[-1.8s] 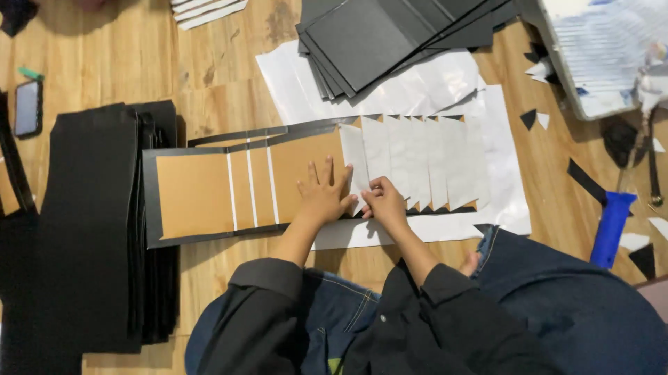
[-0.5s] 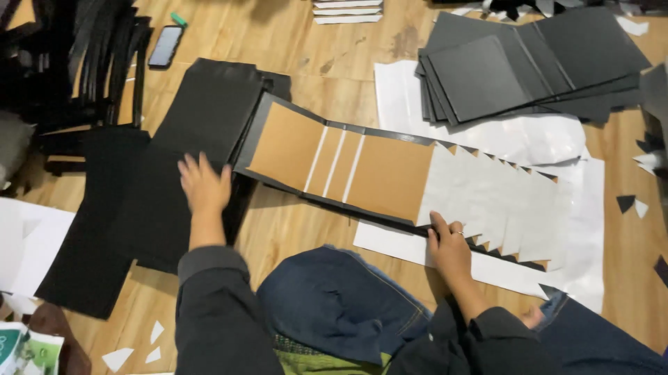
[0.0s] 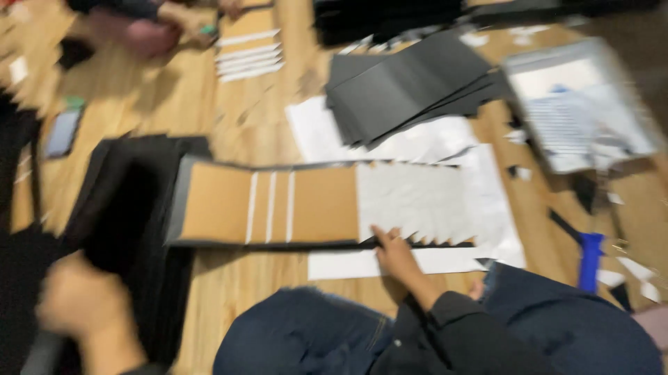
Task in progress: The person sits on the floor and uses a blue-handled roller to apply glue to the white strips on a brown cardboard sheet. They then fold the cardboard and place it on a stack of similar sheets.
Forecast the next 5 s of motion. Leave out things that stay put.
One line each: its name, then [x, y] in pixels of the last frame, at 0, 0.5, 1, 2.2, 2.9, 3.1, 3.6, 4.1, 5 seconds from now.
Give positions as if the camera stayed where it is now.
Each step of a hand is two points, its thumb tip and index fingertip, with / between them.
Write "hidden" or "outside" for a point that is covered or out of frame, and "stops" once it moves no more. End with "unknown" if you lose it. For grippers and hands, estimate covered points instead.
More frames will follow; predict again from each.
blue-handled glue roller: [592, 240] [592, 240] [592, 240] [592, 240] [597, 244] [587, 242] outside [618, 125] [564, 152]
brown cardboard sheet with black backing: [110, 245] [171, 251] [214, 227] [258, 207] stops
left hand: [82, 265]/[86, 265] [162, 252]/[168, 195] [187, 189]/[209, 156] [353, 222]/[351, 198] [351, 234]/[353, 209] [354, 240]/[365, 208] [355, 237]/[367, 206] [349, 231]/[366, 206] [353, 231]/[364, 204]
right hand: [378, 250]/[372, 226] [368, 249]/[376, 218] [356, 237]/[356, 237] [379, 238]/[382, 234] [569, 269]/[612, 243] [562, 278]/[596, 251] outside [607, 147]/[609, 132] [523, 177]/[537, 161]

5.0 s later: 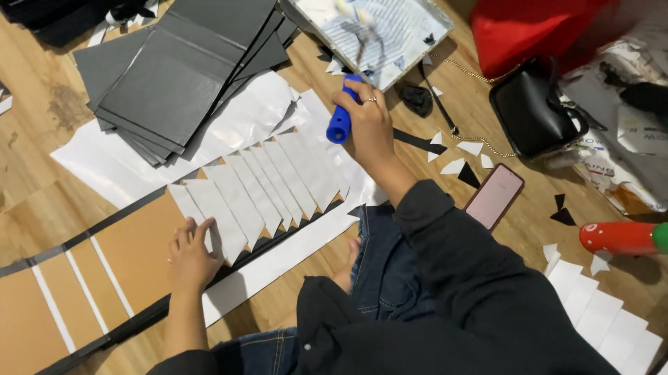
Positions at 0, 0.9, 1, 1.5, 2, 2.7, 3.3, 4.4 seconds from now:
blue-handled glue roller: [353, 85] [360, 89] [371, 84] [186, 252] [246, 208] [164, 170] [260, 187] [348, 203]
left hand: [214, 257]/[211, 222] [212, 264]/[199, 223] [208, 269]/[200, 223] [196, 262]/[189, 225] [183, 259]/[175, 223] [177, 262]/[163, 222] [175, 265]/[162, 223] [172, 271]/[160, 226]
right hand: [337, 123]/[338, 103] [369, 93]/[369, 80] [391, 83]/[388, 74] [257, 182]/[262, 183] [281, 136]/[287, 155] [212, 81]/[214, 97] [298, 118]/[296, 130] [383, 156]/[390, 167]

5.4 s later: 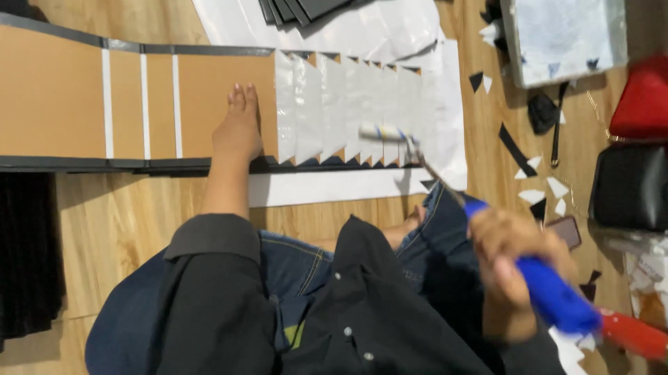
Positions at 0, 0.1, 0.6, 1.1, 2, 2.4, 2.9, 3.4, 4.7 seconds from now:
blue-handled glue roller: [476, 211] [482, 175] [489, 133] [478, 133] [537, 157] [561, 163] [576, 200] [569, 202] [419, 211]
right hand: [501, 258]/[504, 252] [490, 214]/[497, 211] [502, 162]/[516, 162] [490, 152]/[500, 156] [560, 165]/[568, 171] [542, 182]/[548, 189] [557, 211]/[564, 217] [564, 223]/[576, 229] [419, 283]/[427, 285]

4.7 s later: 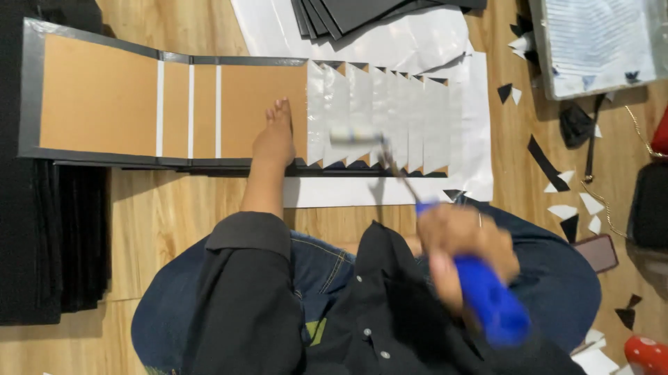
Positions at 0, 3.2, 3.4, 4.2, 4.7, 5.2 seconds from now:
blue-handled glue roller: [427, 210] [659, 179] stops
brown cardboard sheet with black backing: [177, 108] [182, 101] [186, 106] [183, 100] [187, 100] [193, 102]
left hand: [274, 150]/[283, 101] [290, 162]/[281, 183] [283, 158]/[283, 179] [290, 157]/[286, 175] [290, 163]/[288, 186] [239, 150]/[234, 177]
right hand: [429, 281]/[437, 284] [452, 178]/[467, 178] [418, 170]/[417, 182] [420, 166]/[420, 169] [409, 166]/[425, 161] [414, 166]/[428, 162]

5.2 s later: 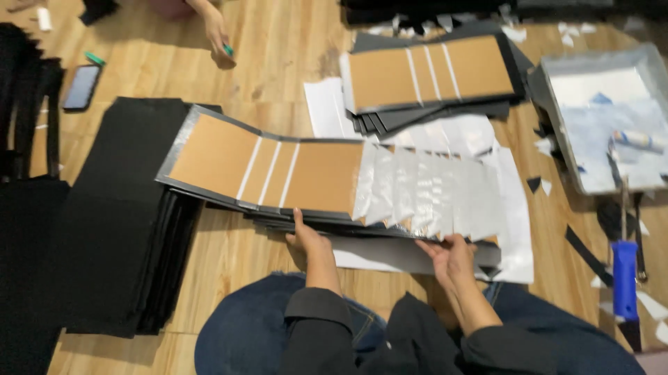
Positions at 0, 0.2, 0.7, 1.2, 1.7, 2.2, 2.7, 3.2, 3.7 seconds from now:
brown cardboard sheet with black backing: [266, 172] [267, 166] [285, 132] outside [202, 50] stops
fanned stack of cardboard sheets with white flaps: [344, 187] [345, 184] [368, 171] [333, 17] [263, 67] stops
left hand: [297, 209]/[288, 232] [296, 201]/[294, 224] [300, 169]/[291, 172] [196, 2]/[185, 6] [154, 203]/[103, 198] [144, 228]/[107, 232] [148, 231]/[119, 227] [162, 257]/[128, 243] [152, 257]/[139, 228]
right hand: [447, 238]/[461, 236] [449, 236]/[452, 234] [464, 237]/[469, 238] [427, 113]/[426, 110] [334, 236]/[334, 221] [338, 249]/[336, 232] [338, 263]/[339, 239] [336, 272]/[342, 259] [343, 257]/[342, 248]

